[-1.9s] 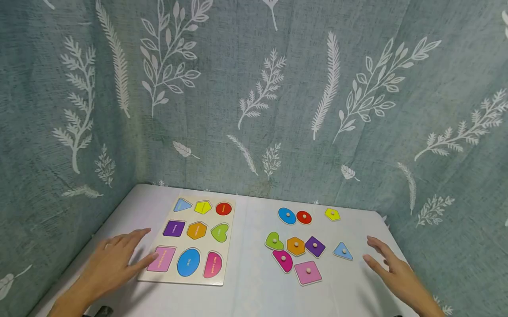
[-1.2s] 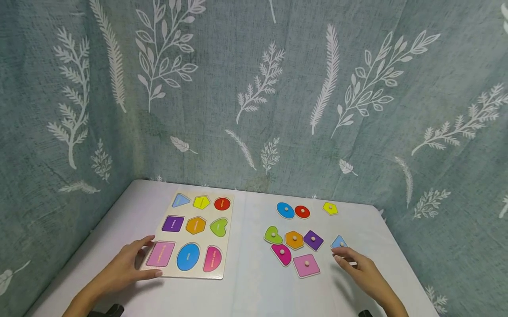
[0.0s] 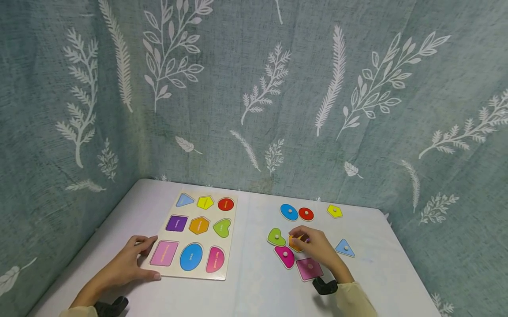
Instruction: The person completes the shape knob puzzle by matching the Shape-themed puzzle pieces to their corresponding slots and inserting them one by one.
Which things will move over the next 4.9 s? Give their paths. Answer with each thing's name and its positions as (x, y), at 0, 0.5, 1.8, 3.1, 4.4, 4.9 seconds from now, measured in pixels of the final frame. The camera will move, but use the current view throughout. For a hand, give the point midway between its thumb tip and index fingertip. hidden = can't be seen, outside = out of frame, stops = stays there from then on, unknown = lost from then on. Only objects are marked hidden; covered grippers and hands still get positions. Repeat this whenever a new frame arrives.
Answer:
green heart puzzle piece: (275, 238) (275, 238) (275, 237) (260, 231) (223, 229) (217, 230)
right hand: (284, 237) (272, 239) (268, 237) (254, 230) (218, 227) (211, 229)

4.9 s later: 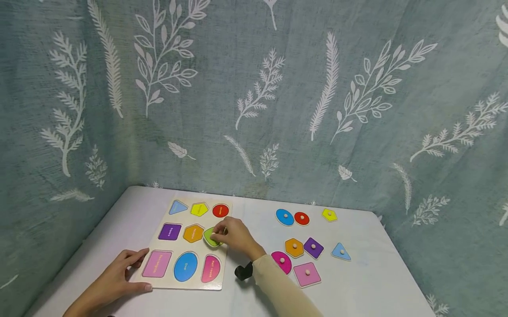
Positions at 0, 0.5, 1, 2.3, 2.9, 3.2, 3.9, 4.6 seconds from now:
right hand: (206, 236) (209, 233) (210, 235) (232, 232) (268, 249) (286, 259) (284, 262) (275, 261)

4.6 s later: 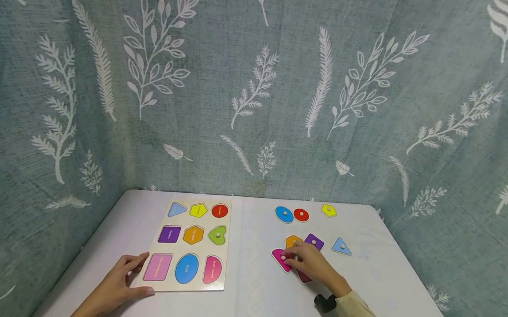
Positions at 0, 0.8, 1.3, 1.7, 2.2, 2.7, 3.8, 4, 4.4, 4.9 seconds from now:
magenta semicircle puzzle piece: (282, 259) (282, 254) (274, 252) (263, 249) (248, 249) (235, 250) (213, 267) stops
right hand: (276, 258) (275, 253) (267, 251) (257, 249) (241, 249) (227, 250) (207, 265) stops

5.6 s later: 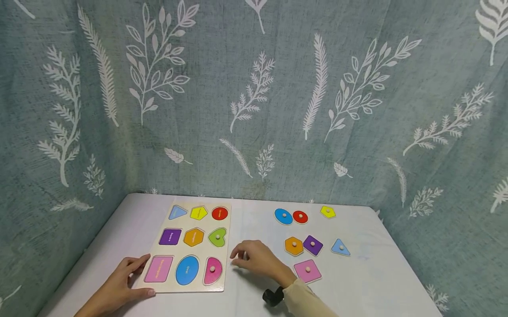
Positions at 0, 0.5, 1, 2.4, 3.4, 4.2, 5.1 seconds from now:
blue oval puzzle piece: (283, 217) (283, 217) (283, 217) (282, 215) (284, 215) (267, 222) (238, 234)
right hand: (226, 260) (270, 251) (292, 244) (275, 215) (278, 216) (262, 222) (233, 233)

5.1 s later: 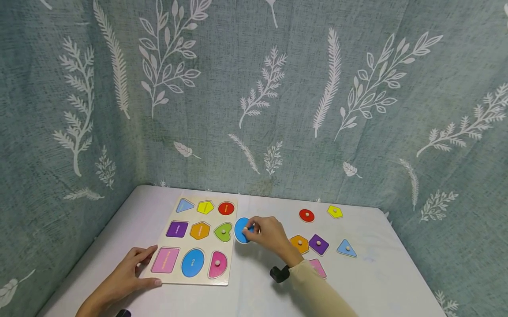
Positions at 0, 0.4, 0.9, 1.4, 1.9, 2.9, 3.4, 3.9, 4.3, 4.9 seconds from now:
blue oval puzzle piece: (244, 230) (225, 238) (206, 251) (194, 262) stops
right hand: (240, 229) (221, 237) (203, 251) (191, 260) (189, 262) (202, 253) (254, 237) (284, 236) (291, 241) (292, 242)

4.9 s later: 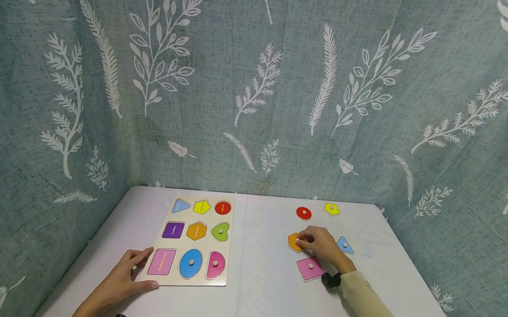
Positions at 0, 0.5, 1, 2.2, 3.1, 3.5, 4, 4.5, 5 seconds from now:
orange hexagon puzzle piece: (296, 242) (292, 239) (275, 235) (247, 233) (220, 234) (208, 235) (198, 233) stops
right hand: (289, 240) (285, 239) (269, 234) (242, 232) (215, 234) (204, 235) (195, 233) (192, 231) (192, 229)

